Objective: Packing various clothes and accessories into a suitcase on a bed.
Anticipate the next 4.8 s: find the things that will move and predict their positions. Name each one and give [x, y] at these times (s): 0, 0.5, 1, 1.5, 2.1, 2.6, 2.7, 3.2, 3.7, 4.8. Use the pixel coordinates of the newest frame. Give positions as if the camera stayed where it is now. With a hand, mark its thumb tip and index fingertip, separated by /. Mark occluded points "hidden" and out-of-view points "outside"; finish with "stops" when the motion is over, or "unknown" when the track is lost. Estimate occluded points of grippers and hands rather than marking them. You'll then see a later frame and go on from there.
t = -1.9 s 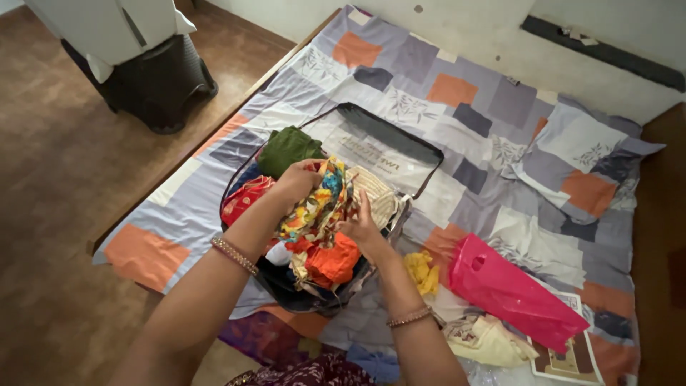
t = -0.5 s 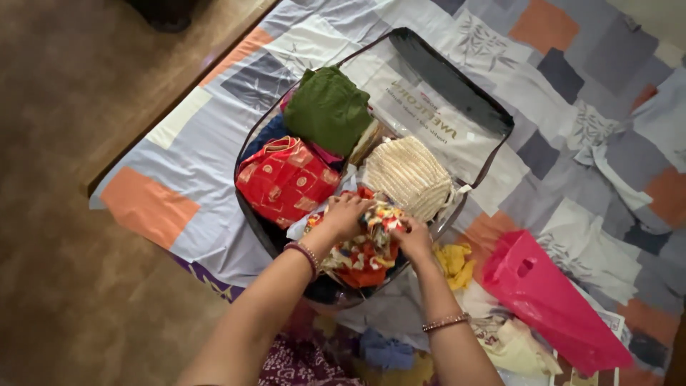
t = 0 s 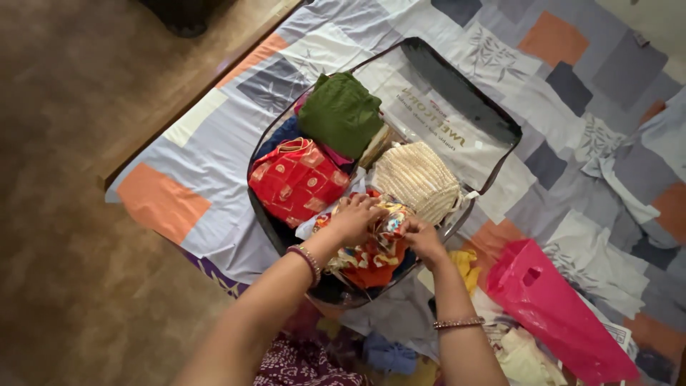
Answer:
multicolored floral blouse: [370, 236] [370, 228] [354, 226] [362, 229] [374, 209] [369, 207] [368, 209] [350, 201] [361, 214] [409, 234]
left hand: [371, 238]/[389, 211] [355, 234]/[359, 230] [330, 251]/[340, 247] [356, 248]/[358, 230] [320, 216]/[331, 204] [331, 170]/[330, 151] [333, 175]/[336, 160] [325, 155]/[319, 114] [354, 156]/[352, 145] [429, 210]/[460, 190]
right hand: [403, 238]/[402, 235] [408, 204]/[409, 215] [380, 225]/[370, 203] [386, 221]/[387, 213] [449, 159]/[449, 149] [494, 176]/[502, 177] [506, 174]/[511, 174] [505, 189]/[505, 158] [508, 210]/[510, 209] [503, 200]/[426, 191]

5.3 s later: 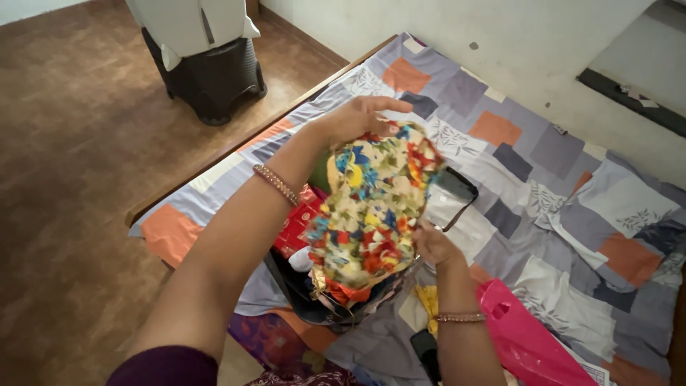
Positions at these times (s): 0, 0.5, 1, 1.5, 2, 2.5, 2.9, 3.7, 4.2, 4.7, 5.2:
multicolored floral blouse: [373, 204] [370, 250] [363, 243] [376, 273] [354, 210] [353, 178] [333, 188] [363, 267] [355, 276] [357, 274] [344, 257]
yellow blouse: [428, 305] [428, 305] [428, 305] [428, 305] [428, 305] [428, 305] [428, 305] [428, 305] [428, 305] [428, 305] [456, 299]
left hand: [394, 136]/[414, 113] [386, 227]/[394, 208] [378, 228]/[372, 214] [389, 252]/[394, 238] [347, 196]/[348, 200] [343, 156]/[349, 158] [343, 171]/[335, 172] [370, 245]/[374, 228] [372, 249]/[374, 234] [370, 247]/[373, 229] [416, 234]/[410, 217]
right hand: [419, 226]/[405, 215] [409, 223]/[397, 207] [394, 234]/[391, 222] [399, 229]/[396, 223] [400, 270]/[402, 272] [352, 251]/[361, 251] [374, 213]/[368, 217] [366, 243]/[377, 227] [362, 248]/[378, 233] [370, 240]/[378, 235] [434, 274]/[440, 284]

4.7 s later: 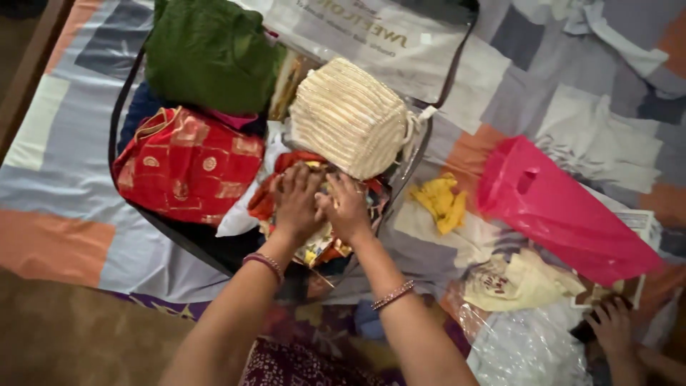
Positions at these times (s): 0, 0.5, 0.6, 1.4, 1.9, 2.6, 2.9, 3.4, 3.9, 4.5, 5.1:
multicolored floral blouse: [319, 227] [293, 217] stops
yellow blouse: [439, 202] [447, 196] [449, 197] [418, 174] [348, 239] [382, 216] [363, 223] [353, 212] [359, 208] [302, 247] [281, 307]
left hand: [324, 200]/[319, 171] [381, 183]/[366, 159] [385, 187]/[371, 163] [409, 190]/[390, 133] [378, 245]/[375, 205] [375, 198]/[365, 175] [366, 191]/[362, 179] [367, 178]/[349, 169] [351, 215]/[350, 201] [248, 227]/[243, 219] [123, 172]/[123, 169]
right hand: [318, 197]/[330, 175] [417, 177]/[425, 183] [404, 188]/[414, 176] [417, 162]/[427, 156] [387, 186]/[404, 155] [393, 187]/[396, 156] [388, 194]/[374, 165] [382, 203]/[378, 185] [417, 174]/[406, 171] [339, 248]/[363, 239] [391, 340]/[305, 281]

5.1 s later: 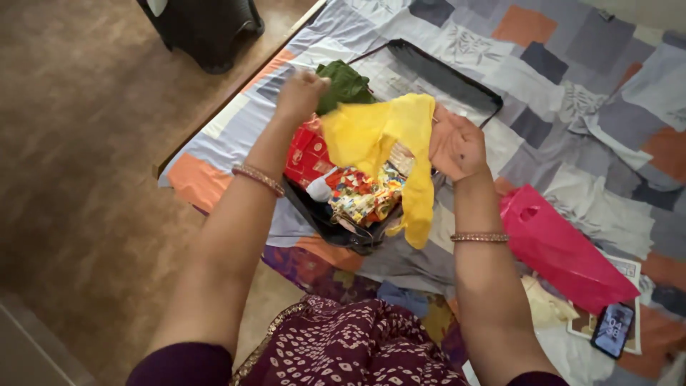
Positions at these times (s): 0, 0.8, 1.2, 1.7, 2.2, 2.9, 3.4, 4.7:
yellow blouse: [388, 139] [407, 152] [379, 165] [386, 150] [364, 135] [359, 127] [361, 123] [348, 174]
left hand: [328, 79]/[320, 86] [383, 100]/[380, 110] [378, 101]/[380, 101] [357, 140]/[346, 136] [280, 104]/[278, 103] [235, 105]/[231, 110] [232, 97]/[231, 95] [348, 125]/[341, 133]
right hand: [449, 113]/[414, 101] [423, 138]/[421, 102] [424, 129]/[439, 97] [426, 121]/[432, 119] [430, 156]/[432, 153] [486, 135]/[486, 130] [496, 147]/[492, 141] [377, 139]/[379, 137]

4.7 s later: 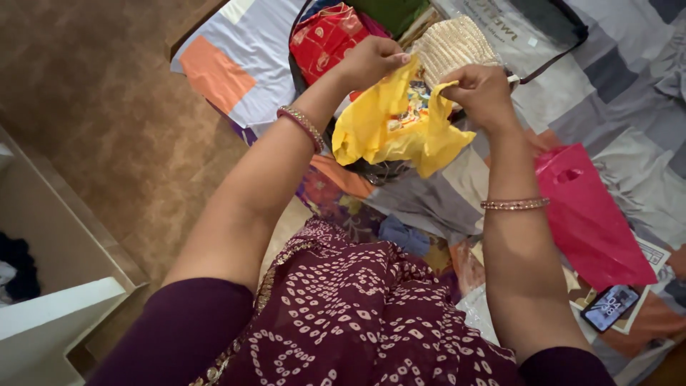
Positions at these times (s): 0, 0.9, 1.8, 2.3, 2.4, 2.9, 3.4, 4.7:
yellow blouse: [394, 127] [396, 127] [398, 128] [415, 128] [420, 124] [444, 126] stops
left hand: [409, 61]/[396, 69] [432, 60]/[423, 67] [430, 71]/[428, 70] [451, 63]/[439, 61] [457, 63]/[442, 61] [497, 76]/[492, 65] [463, 70]/[465, 55] [471, 72]/[473, 67]
right hand: [444, 89]/[447, 87] [442, 79]/[443, 71] [446, 79]/[445, 72] [453, 71]/[462, 72] [459, 66]/[472, 73] [519, 74]/[528, 83] [492, 158]/[493, 128] [544, 59]/[520, 62]

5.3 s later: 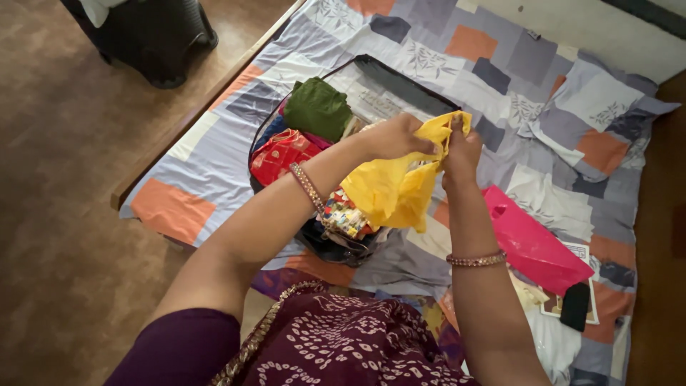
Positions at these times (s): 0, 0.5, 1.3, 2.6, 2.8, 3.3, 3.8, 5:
left hand: [433, 151]/[424, 150] [434, 148]/[423, 148] [430, 152]/[415, 146] [433, 148]/[415, 147] [432, 147]/[420, 148] [425, 152]/[409, 152] [418, 161]/[404, 153] [401, 146]/[402, 148]
right hand: [459, 115]/[447, 123] [453, 116]/[441, 125] [452, 118]/[438, 128] [448, 117]/[436, 126] [445, 115]/[435, 125] [438, 112]/[431, 120] [439, 128]/[447, 123] [444, 111]/[433, 113]

